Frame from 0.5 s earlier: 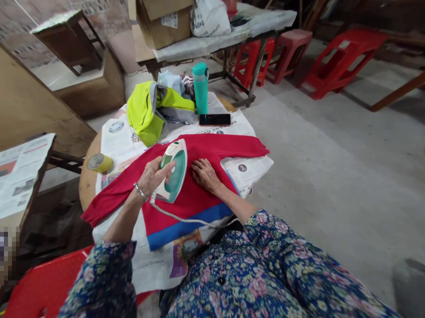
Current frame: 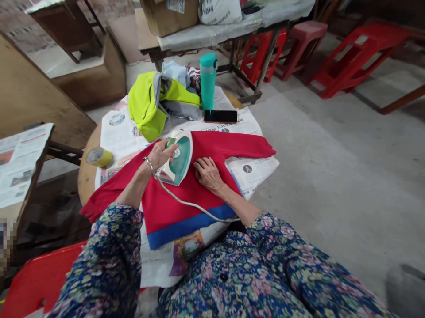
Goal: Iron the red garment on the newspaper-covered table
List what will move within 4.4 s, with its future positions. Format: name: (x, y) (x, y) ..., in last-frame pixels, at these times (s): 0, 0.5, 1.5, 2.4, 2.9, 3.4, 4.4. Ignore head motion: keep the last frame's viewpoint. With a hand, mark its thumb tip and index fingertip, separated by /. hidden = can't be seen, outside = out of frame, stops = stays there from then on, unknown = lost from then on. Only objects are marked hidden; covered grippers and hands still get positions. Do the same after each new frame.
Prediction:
white and teal iron: (176, 158) (151, 177) (141, 172) (146, 168) (159, 213) (168, 205) (186, 191)
left hand: (179, 145)/(172, 149) (149, 156)/(140, 162) (129, 147)/(122, 159) (130, 144)/(134, 149) (150, 187)/(148, 203) unknown
right hand: (196, 169)/(190, 165) (194, 169)/(188, 162) (195, 168)/(189, 161) (196, 167)/(190, 160) (195, 165)/(189, 159) (195, 192)/(190, 172) (198, 168)/(190, 160)

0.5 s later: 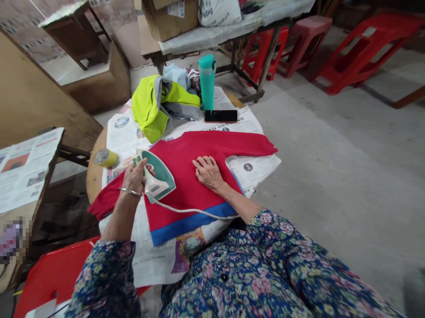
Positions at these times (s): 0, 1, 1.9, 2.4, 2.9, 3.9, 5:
white and teal iron: (154, 176) (144, 172) (149, 168) (161, 210) (170, 203) (187, 189) (165, 243)
left hand: (152, 156)/(143, 162) (133, 148)/(127, 160) (134, 145)/(137, 150) (153, 185)/(151, 201) unknown
right hand: (196, 168)/(190, 161) (197, 168)/(191, 161) (197, 167)/(192, 160) (197, 165)/(191, 159) (197, 191)/(192, 172) (199, 167)/(192, 160) (199, 168)/(190, 162)

